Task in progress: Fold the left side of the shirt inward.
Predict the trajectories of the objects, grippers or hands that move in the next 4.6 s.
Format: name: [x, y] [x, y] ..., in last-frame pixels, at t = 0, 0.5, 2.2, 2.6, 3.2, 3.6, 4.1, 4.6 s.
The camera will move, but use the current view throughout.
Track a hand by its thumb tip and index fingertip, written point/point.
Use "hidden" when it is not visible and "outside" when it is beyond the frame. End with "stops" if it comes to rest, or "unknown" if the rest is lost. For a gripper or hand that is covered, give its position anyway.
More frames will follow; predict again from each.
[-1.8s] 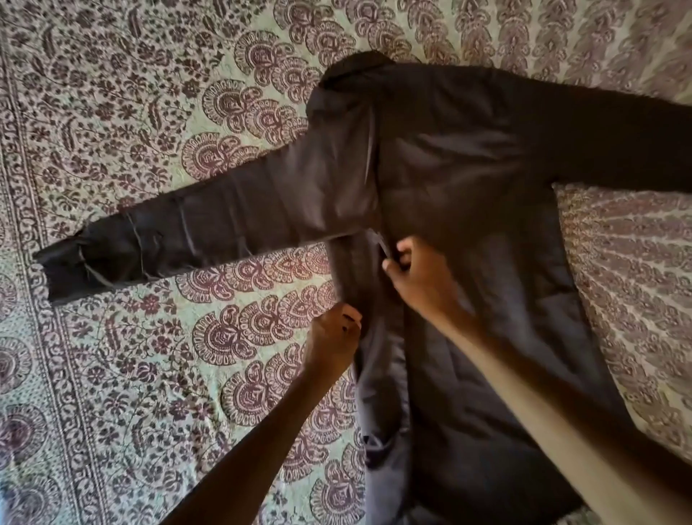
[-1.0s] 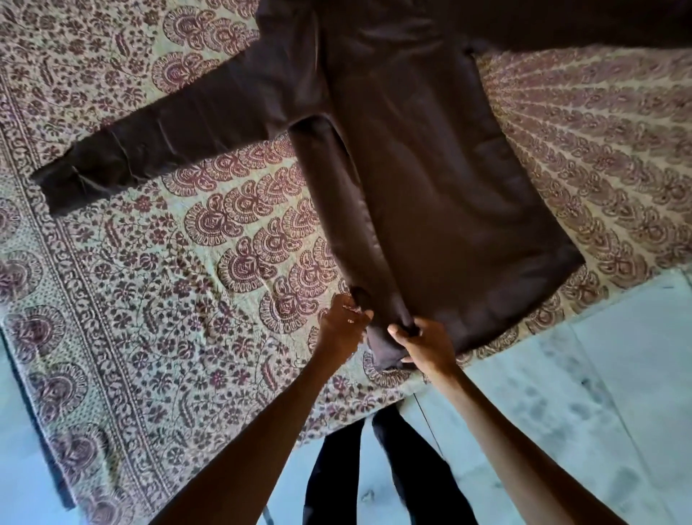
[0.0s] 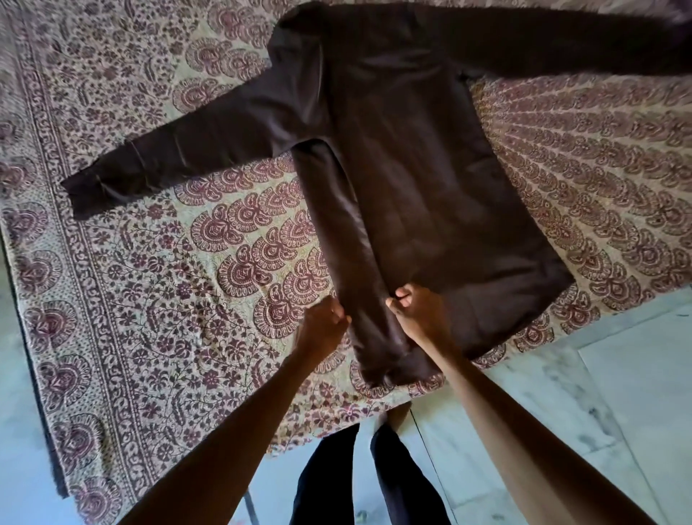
dark brown button-up shirt: [400, 184] [392, 170] [392, 159] [407, 172] [401, 173] [397, 157] [392, 136] [389, 137]
left hand: [349, 317]/[338, 316] [310, 178]/[325, 175] [329, 181]/[336, 191] [336, 220]/[331, 230] [351, 300]/[346, 308] [315, 149]/[312, 167] [290, 101]/[283, 114] [249, 35]/[262, 32]
right hand: [385, 300]/[395, 300] [375, 230]/[375, 228] [372, 128]/[340, 166] [417, 234]/[385, 263] [390, 314]/[408, 314] [365, 163]/[378, 180] [357, 107]/[354, 89] [297, 154]/[301, 125]

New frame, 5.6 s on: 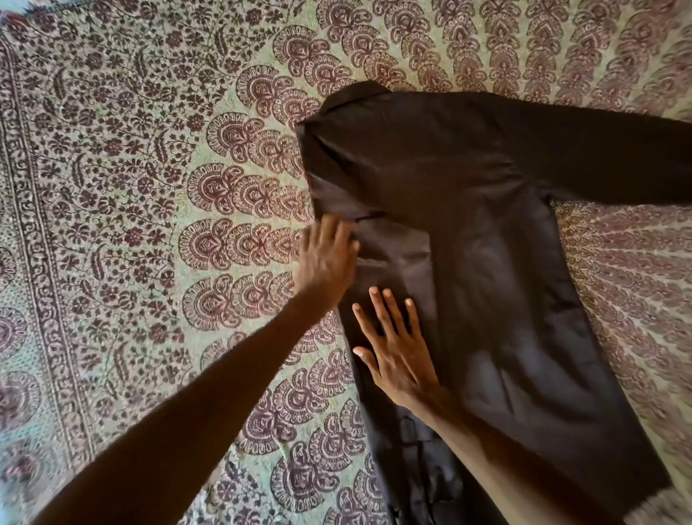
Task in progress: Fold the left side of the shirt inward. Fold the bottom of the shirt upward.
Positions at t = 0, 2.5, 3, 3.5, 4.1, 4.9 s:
dark brown button-up shirt: [460, 292] [447, 264] [420, 285] [428, 302] [442, 329] [437, 305]
right hand: [359, 345]/[361, 305] [457, 237]/[473, 225] [439, 297]/[450, 274] [493, 441]/[502, 424] outside [589, 247]/[593, 214]

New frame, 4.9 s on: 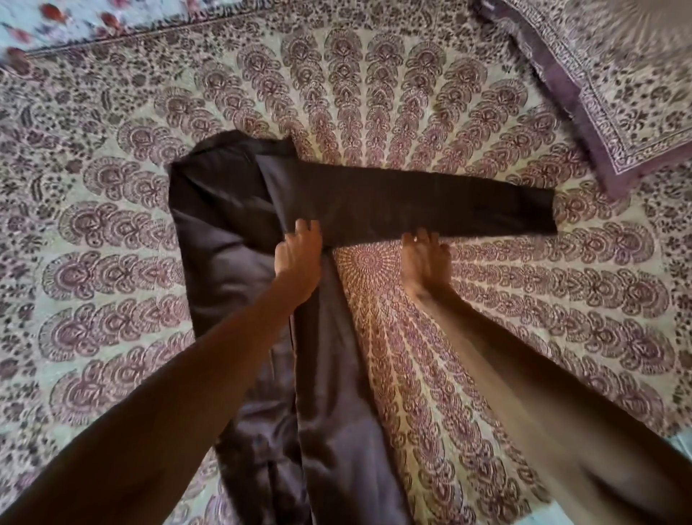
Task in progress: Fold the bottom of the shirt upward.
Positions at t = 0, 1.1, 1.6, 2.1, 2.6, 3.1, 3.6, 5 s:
dark brown button-up shirt: [283, 319] [284, 329] [284, 348] [279, 332] [280, 323] [278, 331] [280, 314] [271, 306]
left hand: [310, 250]/[312, 231] [274, 234]/[278, 253] [280, 290]/[270, 298] [308, 376]/[298, 376] [310, 437]/[300, 426] [265, 331]/[260, 344] [264, 219]/[248, 214] [234, 227]/[229, 238]
right hand: [410, 260]/[411, 233] [389, 284]/[403, 279] [353, 436]/[354, 426] [348, 479]/[356, 469] [361, 487]/[380, 483] [339, 342]/[360, 325] [302, 214]/[303, 194] [260, 165]/[267, 152]

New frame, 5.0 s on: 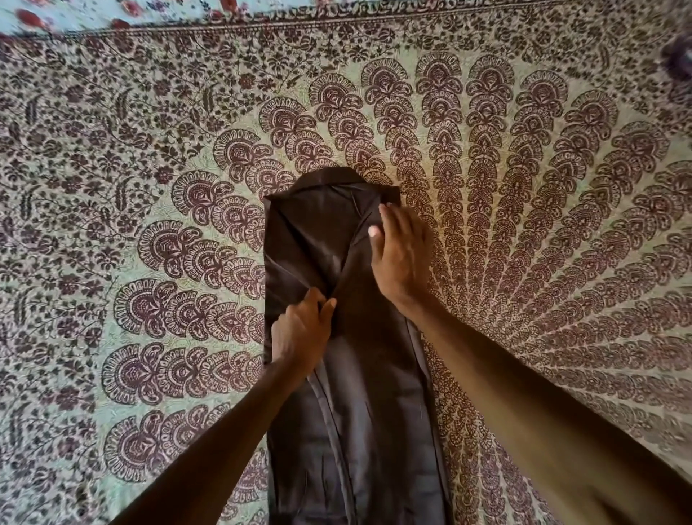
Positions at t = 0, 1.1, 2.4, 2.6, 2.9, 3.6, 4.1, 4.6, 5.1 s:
dark brown button-up shirt: [351, 390] [347, 375] [348, 373] [344, 373] [351, 379] [351, 379] [354, 401] [354, 404] [348, 319]
left hand: [332, 297]/[322, 304] [276, 249]/[289, 214] [263, 207]/[267, 192] [277, 247]/[286, 234] [324, 362]/[315, 341] outside outside outside [274, 388]/[280, 402]
right hand: [376, 227]/[385, 208] [347, 253]/[356, 219] [350, 243]/[365, 213] [351, 256]/[369, 225] [345, 369]/[360, 333] outside/[375, 516] outside outside [431, 369]/[423, 349]

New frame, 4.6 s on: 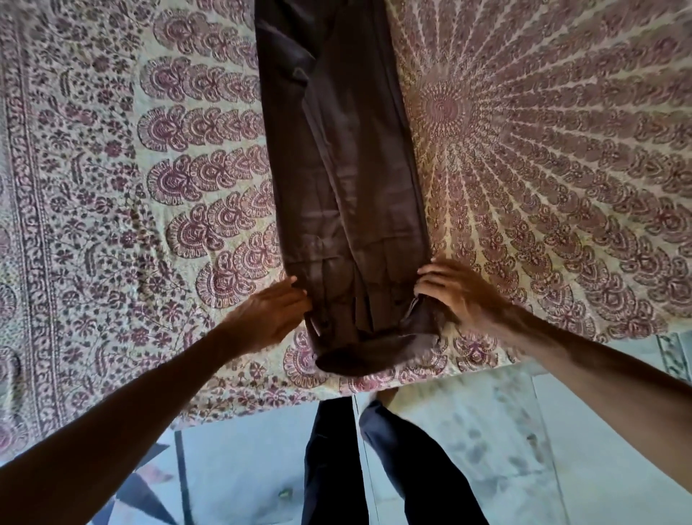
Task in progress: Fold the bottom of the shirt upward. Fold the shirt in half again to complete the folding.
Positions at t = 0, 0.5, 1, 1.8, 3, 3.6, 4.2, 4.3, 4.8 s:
dark brown button-up shirt: [344, 146] [339, 115] [341, 122] [340, 124] [336, 113] [336, 107] [333, 88] [326, 46] [325, 49]
left hand: [305, 312]/[309, 305] [277, 119]/[283, 143] [272, 88]/[271, 100] [266, 92]/[263, 95] [300, 102]/[290, 86] [255, 167]/[275, 157] [266, 93]/[276, 81] [258, 44]/[268, 31] [258, 29]/[256, 44]
right hand: [443, 307]/[418, 287] [401, 76]/[398, 89] [388, 81]/[385, 84] [383, 76]/[385, 74] [369, 88]/[377, 67] [429, 160]/[403, 145] [399, 86]/[392, 86] [390, 27]/[387, 17] [381, 19]/[384, 32]

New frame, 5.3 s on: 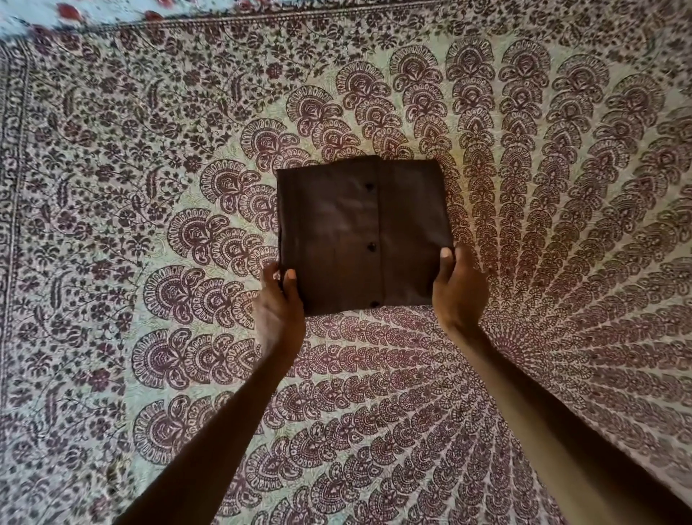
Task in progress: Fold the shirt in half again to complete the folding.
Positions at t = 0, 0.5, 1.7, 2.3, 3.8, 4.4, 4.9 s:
dark brown button-up shirt: [365, 235] [365, 237] outside outside outside outside outside
left hand: [285, 270]/[285, 267] [303, 253]/[278, 265] outside/[322, 524] outside [181, 520]/[179, 515] outside outside
right hand: [451, 248]/[451, 254] [426, 240]/[457, 234] outside outside [366, 506]/[378, 503] outside outside

